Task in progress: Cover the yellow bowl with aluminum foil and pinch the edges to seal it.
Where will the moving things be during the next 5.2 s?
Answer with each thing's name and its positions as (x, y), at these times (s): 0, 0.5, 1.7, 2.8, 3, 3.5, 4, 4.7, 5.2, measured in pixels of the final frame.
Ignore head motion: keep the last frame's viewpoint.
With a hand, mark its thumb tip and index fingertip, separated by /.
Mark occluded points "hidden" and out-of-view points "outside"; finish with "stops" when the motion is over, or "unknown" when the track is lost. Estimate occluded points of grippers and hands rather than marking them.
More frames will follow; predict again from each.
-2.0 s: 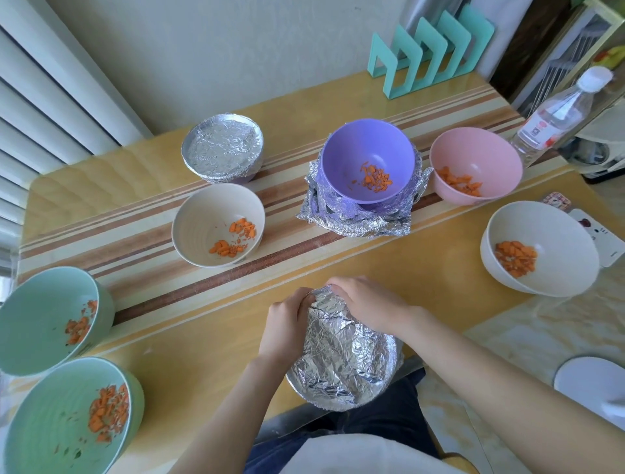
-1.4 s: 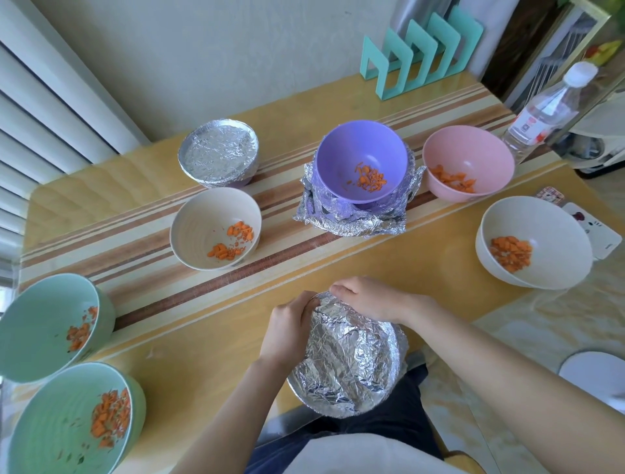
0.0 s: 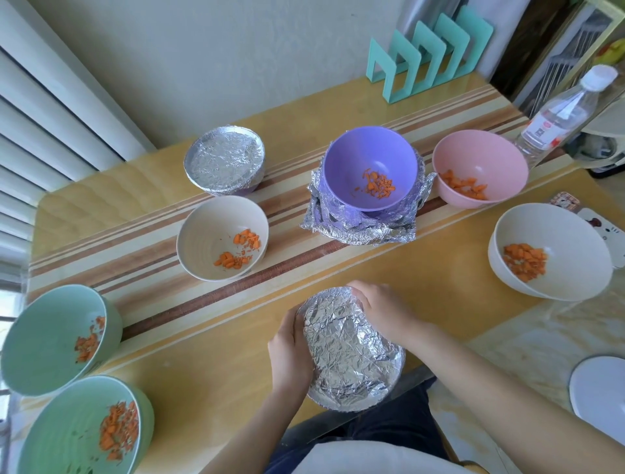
foil-covered yellow bowl: (349, 349) (349, 350) (345, 342) (348, 346) (349, 348) (352, 351) (354, 351) (362, 339) (371, 320)
left hand: (298, 312)/(307, 303) (308, 297)/(315, 291) (295, 318)/(298, 295) (309, 297)/(318, 289) (307, 304)/(322, 294) (311, 300)/(314, 305) (311, 301)/(316, 307) (310, 305)/(318, 308) (315, 307)/(325, 309)
right hand: (355, 286)/(346, 282) (351, 290)/(331, 282) (355, 277)/(345, 270) (343, 284)/(328, 272) (326, 285)/(313, 278) (348, 294)/(323, 274) (358, 292)/(347, 281) (382, 283)/(369, 270) (391, 267)/(376, 259)

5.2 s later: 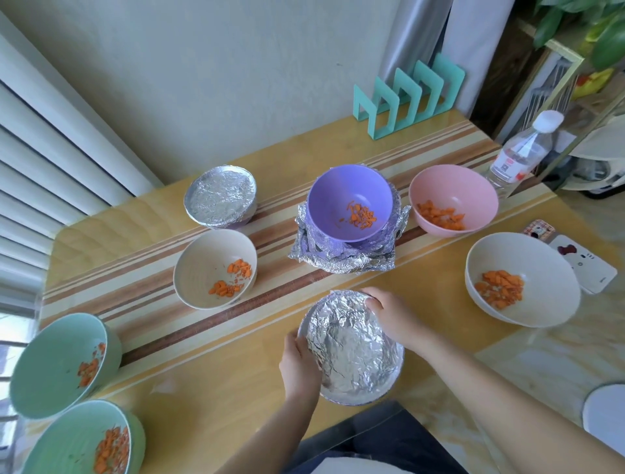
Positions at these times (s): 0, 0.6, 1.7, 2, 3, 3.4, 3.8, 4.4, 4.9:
foil-covered yellow bowl: (351, 347) (354, 351) (365, 337) (368, 340) (377, 348) (381, 348) (378, 347) (372, 348) (366, 347)
left hand: (297, 334)/(308, 336) (320, 302)/(324, 298) (330, 289)/(333, 288) (337, 290)/(341, 290) (349, 295)/(348, 288) (345, 295)/(355, 294) (342, 298)/(353, 297) (335, 303)/(340, 301) (339, 296)/(345, 292)
right hand: (369, 295)/(356, 288) (369, 297)/(352, 296) (366, 281)/(347, 282) (369, 286)/(346, 284) (375, 288)/(366, 293) (375, 289)/(368, 295) (373, 291)/(356, 285) (384, 295)/(360, 286) (379, 293)/(356, 284)

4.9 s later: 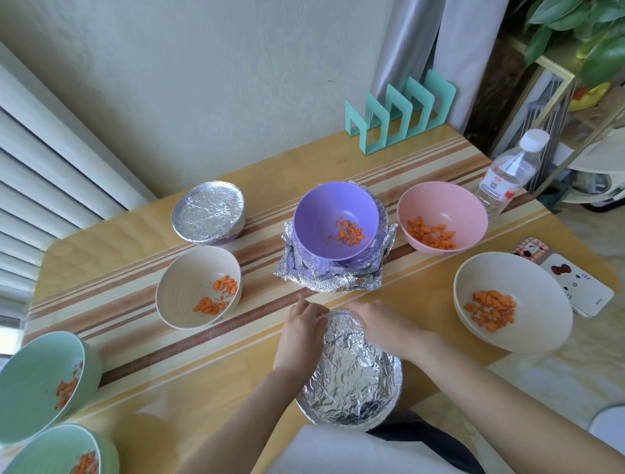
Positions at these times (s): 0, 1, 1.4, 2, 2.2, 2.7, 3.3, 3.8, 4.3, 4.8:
foil-covered yellow bowl: (349, 371) (350, 370) (346, 369) (336, 368) (337, 352) (340, 357) (339, 359) (343, 366) (334, 366) (335, 368)
left hand: (322, 317)/(328, 313) (335, 331)/(331, 308) (317, 316)/(324, 314) (318, 313)/(324, 307) (309, 303)/(316, 299) (320, 310)/(321, 308) (319, 311)/(331, 304) (324, 311)/(327, 312) (322, 310)/(330, 307) (317, 317)/(310, 322)
right hand: (363, 314)/(341, 304) (346, 311)/(334, 304) (353, 311)/(338, 302) (344, 310)/(328, 301) (341, 304)/(335, 284) (346, 304)/(336, 293) (348, 311)/(331, 293) (346, 315)/(329, 298) (334, 318)/(317, 303) (330, 324)/(319, 304)

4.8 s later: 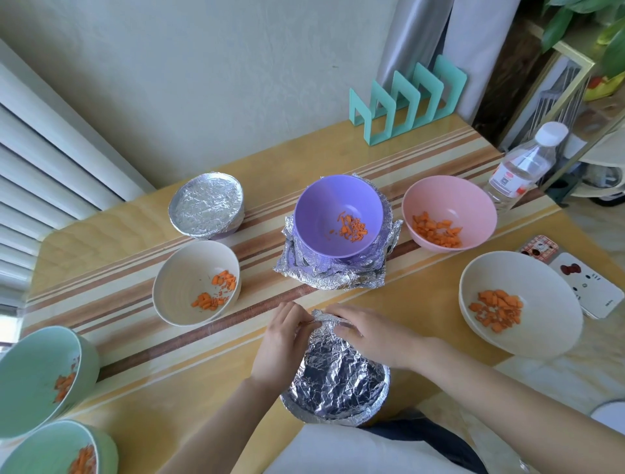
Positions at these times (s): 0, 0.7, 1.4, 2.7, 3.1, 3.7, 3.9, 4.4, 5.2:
foil-covered yellow bowl: (335, 370) (342, 375) (334, 371) (335, 360) (340, 365) (350, 369) (354, 369) stops
left hand: (318, 318)/(310, 323) (326, 317)/(319, 325) (315, 322)/(314, 323) (291, 323)/(288, 317) (300, 321)/(310, 324) (313, 316)/(323, 315) (319, 313)/(329, 312) (326, 318)/(330, 318) (319, 317)/(322, 320)
right hand: (331, 324)/(320, 303) (333, 314)/(317, 314) (343, 319)/(327, 303) (340, 295)/(327, 292) (343, 305)/(331, 299) (352, 307)/(347, 314) (344, 306)/(343, 312) (342, 307)/(346, 320) (344, 302)/(352, 309)

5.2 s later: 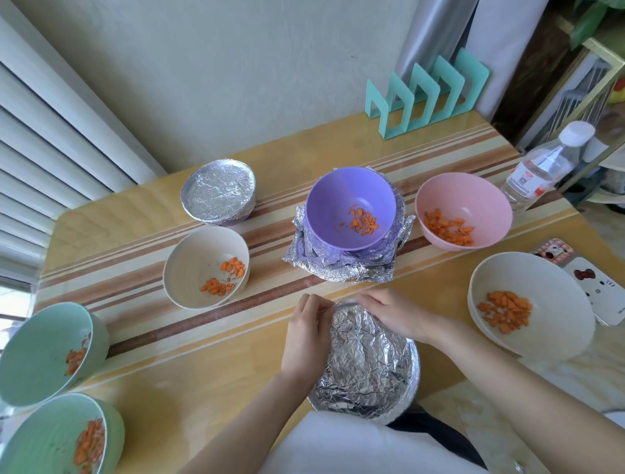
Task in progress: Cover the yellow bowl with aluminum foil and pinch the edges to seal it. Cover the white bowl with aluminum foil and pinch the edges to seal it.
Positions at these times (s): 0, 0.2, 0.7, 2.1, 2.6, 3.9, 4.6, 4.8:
foil-covered yellow bowl: (363, 363) (365, 363) (360, 363) (337, 336) (324, 324) (151, 223) (141, 218) (141, 221)
left hand: (327, 308)/(330, 310) (338, 302)/(340, 299) (330, 307)/(337, 306) (289, 295)/(296, 293) (265, 298)/(274, 293) (93, 251)/(103, 244) (110, 245)/(113, 244) (117, 253)/(119, 250)
right hand: (352, 294)/(360, 302) (357, 293)/(365, 307) (364, 301)/(369, 310) (371, 290)/(360, 279) (364, 284)/(357, 268) (182, 187)/(179, 186) (228, 229)/(223, 229) (230, 228)/(230, 228)

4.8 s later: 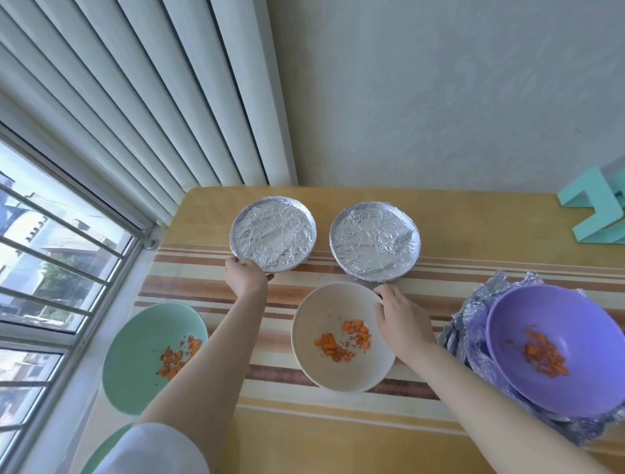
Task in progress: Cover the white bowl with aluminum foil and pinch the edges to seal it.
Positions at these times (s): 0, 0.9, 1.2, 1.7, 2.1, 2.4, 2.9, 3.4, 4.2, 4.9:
purple bowl with carrot pieces: (557, 350) (556, 348) (557, 349) (620, 341) outside (579, 362) outside stops
off-white bowl with carrot pieces: (344, 336) (344, 336) (344, 336) (344, 336) (344, 336) (344, 336) (344, 336) (344, 336) (392, 420) outside
crinkled aluminum foil sheet: hidden (511, 366) (511, 366) (529, 346) (553, 290) (501, 289) (508, 333) (435, 314) (503, 340) (470, 434)
left hand: (243, 263)/(243, 257) (471, 371)/(464, 343) (466, 328)/(462, 300) (486, 290)/(483, 300) (469, 253)/(479, 273) (441, 262)/(442, 272) (408, 305)/(412, 315) (341, 355)/(345, 358) outside (412, 434)/(399, 424)
right hand: (379, 295)/(376, 292) (594, 382)/outside (614, 380)/(621, 372) outside outside (597, 391)/(585, 379) (495, 372)/(497, 371) (484, 370)/(482, 369) (577, 410)/(567, 403) (541, 433)/outside

